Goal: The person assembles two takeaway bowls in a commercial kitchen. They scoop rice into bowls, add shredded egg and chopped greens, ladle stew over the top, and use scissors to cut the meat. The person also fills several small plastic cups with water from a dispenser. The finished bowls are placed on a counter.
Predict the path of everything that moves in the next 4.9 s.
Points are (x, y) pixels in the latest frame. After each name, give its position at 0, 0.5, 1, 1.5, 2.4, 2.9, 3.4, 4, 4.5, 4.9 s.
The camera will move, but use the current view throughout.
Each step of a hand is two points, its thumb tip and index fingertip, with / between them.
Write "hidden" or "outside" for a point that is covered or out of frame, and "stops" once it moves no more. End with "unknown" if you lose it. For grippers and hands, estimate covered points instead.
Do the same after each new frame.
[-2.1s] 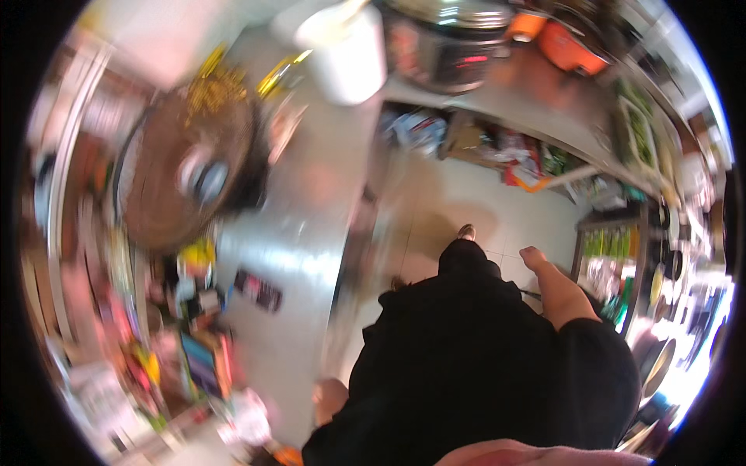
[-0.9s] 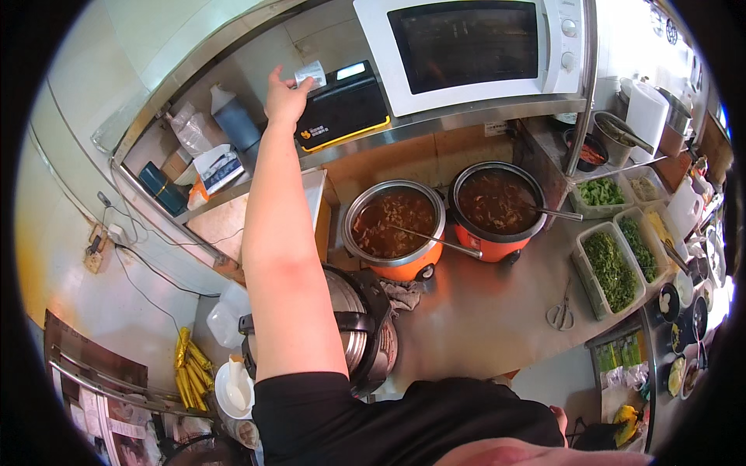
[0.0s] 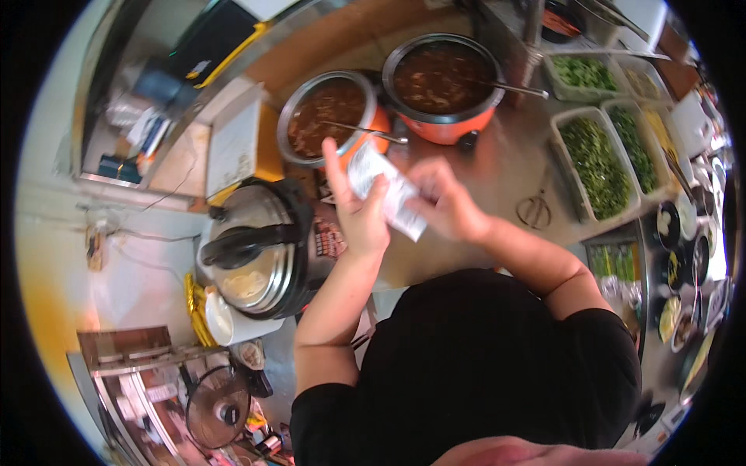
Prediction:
white printed order ticket: (387, 190) (467, 204) stops
steel pressure cooker lid with black handle: (248, 248) (248, 248) (248, 248) (248, 258) (232, 187) (219, 203) stops
white plastic takeaway bowl: (218, 318) (218, 318) (218, 318) (222, 317) (220, 317) (219, 317) (228, 376) (229, 354) (221, 325) (224, 256)
white rice paddle: (218, 308) (218, 308) (218, 308) (218, 308) (218, 308) (217, 307) (242, 289) (275, 266) (283, 263) (221, 247)
left hand: (384, 181)/(330, 144) (393, 257)/(372, 236) (252, 333)/(242, 330) (250, 326)/(248, 321) (251, 327)/(244, 320) (249, 329)/(240, 324) (239, 364)/(235, 356) (243, 372)/(242, 357) (219, 352)/(222, 334) (217, 272)/(225, 257)
right hand: (410, 203)/(410, 180) (475, 225)/(474, 209) (363, 256)/(348, 235) (254, 244)/(230, 223) (223, 173)/(223, 158) (221, 295)/(211, 287) (310, 202)/(308, 198) (295, 255)/(282, 256) (298, 252)/(293, 252) (243, 236)/(231, 229)

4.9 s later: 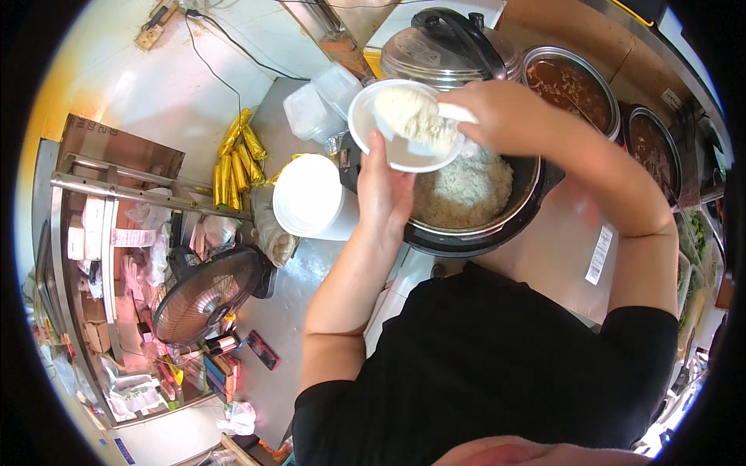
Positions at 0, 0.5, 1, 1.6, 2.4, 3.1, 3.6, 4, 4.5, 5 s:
steel pressure cooker lid with black handle: (449, 54) (449, 54) (449, 54) (443, 56) (437, 164) (471, 144) stops
white plastic takeaway bowl: (406, 125) (371, 138) (310, 204) (320, 305) (348, 297) (502, 304) (590, 315) (638, 320) (659, 305) (661, 300)
white rice paddle: (429, 114) (380, 117) (303, 134) (306, 177) (306, 177) hidden hidden hidden hidden hidden
metal slotted serving spoon: hidden hidden hidden hidden hidden hidden hidden (676, 321) (687, 291) (675, 337)
left hand: (372, 134)/(380, 123) (329, 163)/(355, 139) (277, 242)/(298, 208) (293, 326)/(307, 300) (311, 320)/(328, 293) (471, 302)/(494, 280) (583, 316)/(588, 297) (636, 318)/(636, 306) (663, 299)/(659, 288) (664, 291)/(660, 281)
right hand: (464, 126)/(444, 103) (430, 147)/(397, 117) (374, 137)/(334, 114) (440, 32)/(438, 7) (473, 155)/(456, 107) (582, 341)/(589, 328) (676, 348)/(683, 337) (675, 347)/(676, 338) (678, 315)/(682, 303) (671, 368)/(675, 353)

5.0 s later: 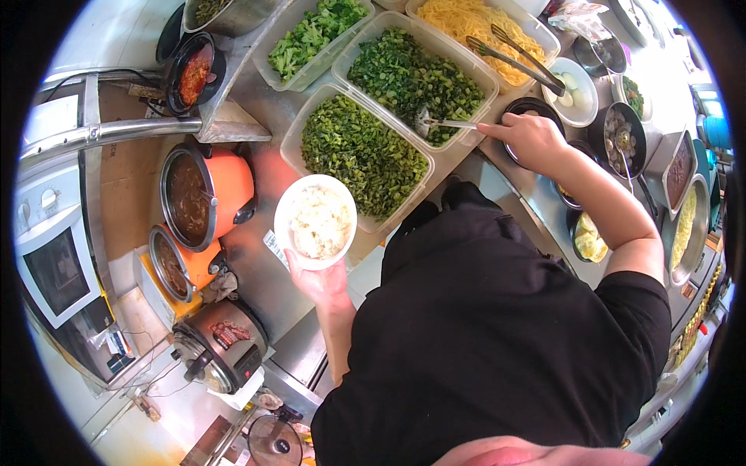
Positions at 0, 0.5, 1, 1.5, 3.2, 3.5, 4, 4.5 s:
white plastic takeaway bowl: (316, 221) (318, 226) (332, 191) (374, 105) (336, 199) (303, 279) (271, 305) (262, 289)
metal slotted serving spoon: (449, 122) (460, 115) (452, 101) (406, 74) (439, 77) hidden hidden hidden
long-handled metal ladle: (210, 193) (210, 193) (210, 193) (210, 193) (210, 193) (210, 193) (179, 210) (185, 170)
left hand: (283, 248)/(294, 220) (284, 253)/(296, 223) (294, 219)/(304, 189) (331, 129)/(351, 103) (307, 235)/(316, 201) (289, 312)/(290, 283) (262, 330)/(263, 306) (252, 312)/(254, 290)
right hand: (513, 135)/(485, 120) (496, 123)/(477, 111) (500, 99)/(484, 98) (490, 111)/(463, 85) (456, 97)/(442, 75) (283, 153)/(276, 141) (208, 170)/(192, 169) (213, 140)/(201, 135)

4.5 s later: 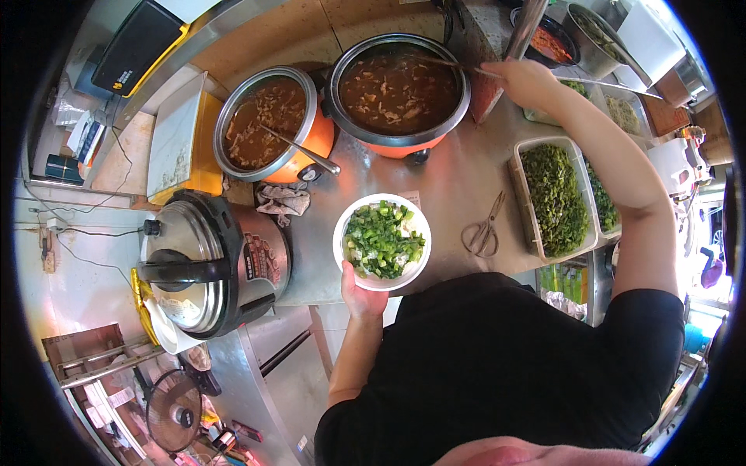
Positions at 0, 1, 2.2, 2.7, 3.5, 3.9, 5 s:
white plastic takeaway bowl: (381, 241) (399, 150) (383, 114) (415, 203) (389, 219) (387, 220) (385, 137)
long-handled metal ladle: (457, 66) (449, 82) (449, 100) (448, 77) (472, 117) (473, 116) (464, 84)
left hand: (344, 259)/(358, 235) (355, 166)/(371, 143) (340, 139)/(352, 107) (361, 220)/(388, 191) (338, 246)/(366, 215) (337, 246)/(362, 215) (347, 163)/(360, 136)
right hand: (501, 82)/(484, 65) (499, 94)/(484, 87) (539, 160)/(520, 131) (509, 113)/(491, 90) (557, 133)/(530, 114) (555, 139)/(533, 121) (547, 123)/(523, 103)

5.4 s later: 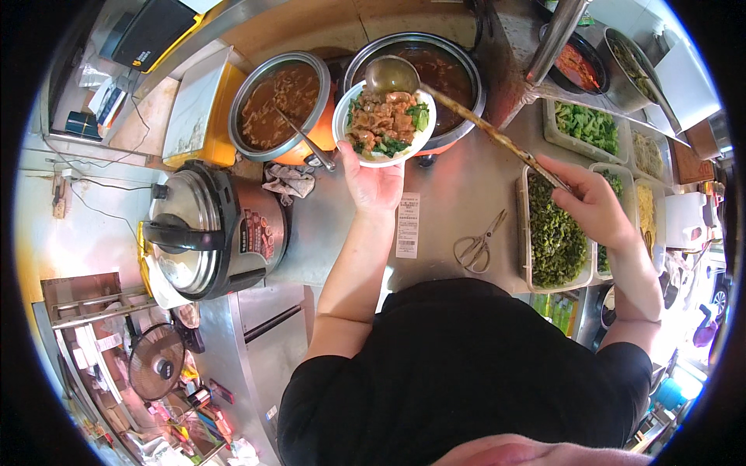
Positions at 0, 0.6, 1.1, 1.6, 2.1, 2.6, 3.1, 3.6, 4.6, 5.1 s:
white plastic takeaway bowl: (385, 122) (386, 131) (382, 220) (376, 235) (375, 233) (386, 228) (391, 231) (391, 229) (391, 218) (386, 226)
long-handled metal ladle: (466, 115) (461, 78) (478, 119) stops
metal kitchen scissors: (478, 246) (478, 246) (478, 246) (480, 239) (493, 243) (449, 231) (428, 222) (457, 212) (414, 226) (443, 196)
left hand: (340, 142)/(360, 113) (349, 156)/(363, 126) (343, 241)/(366, 203) (334, 257)/(359, 226) (336, 247)/(356, 222) (349, 239)/(369, 218) (355, 238)/(375, 220) (351, 233)/(374, 215) (361, 237)/(377, 211) (351, 241)/(372, 217)
right hand: (555, 194)/(539, 158) (538, 151)/(522, 123) (627, 80)/(623, 70) (468, 265)/(470, 255) (499, 262)/(507, 246) (468, 260)/(470, 226) (444, 243)/(453, 215) (485, 234)/(479, 190) (440, 246)/(446, 211) (461, 230)/(471, 191)

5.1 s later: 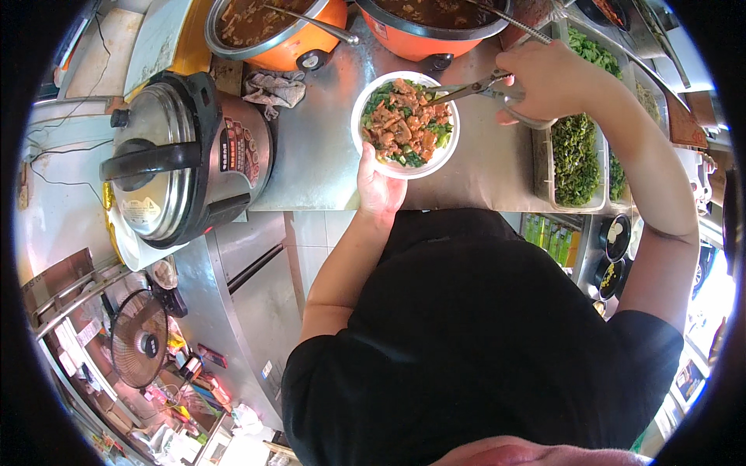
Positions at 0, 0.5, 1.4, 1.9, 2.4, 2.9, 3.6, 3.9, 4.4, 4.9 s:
white printed order ticket: (419, 132) (419, 132) (419, 132) (419, 132) (419, 132) (419, 132) (419, 132) (424, 132) (338, 155) (209, 335)
white plastic takeaway bowl: (406, 125) (417, 128) (370, 156) (364, 179) (351, 175) (364, 163) (363, 160) (369, 176) (310, 314) (327, 409)
metal kitchen scissors: (484, 86) (477, 94) (511, 121) (511, 121) (511, 121) (511, 121) (511, 121) (511, 121) (511, 121) hidden
clear round plastic lid: hidden hidden hidden hidden (653, 80) (363, 158) (362, 156) (368, 174) (308, 314) (325, 409)
left hand: (364, 142)/(385, 116) (374, 142)/(394, 119) (330, 172)/(354, 142) (329, 197)/(341, 173) (316, 184)/(331, 165) (331, 162)/(333, 158) (355, 168)/(331, 159) (354, 184)/(349, 174) (306, 332)/(305, 313) (331, 420)/(328, 408)
right hand: (507, 124)/(513, 85) (514, 117)/(516, 87) (636, 71)/(630, 62) unknown

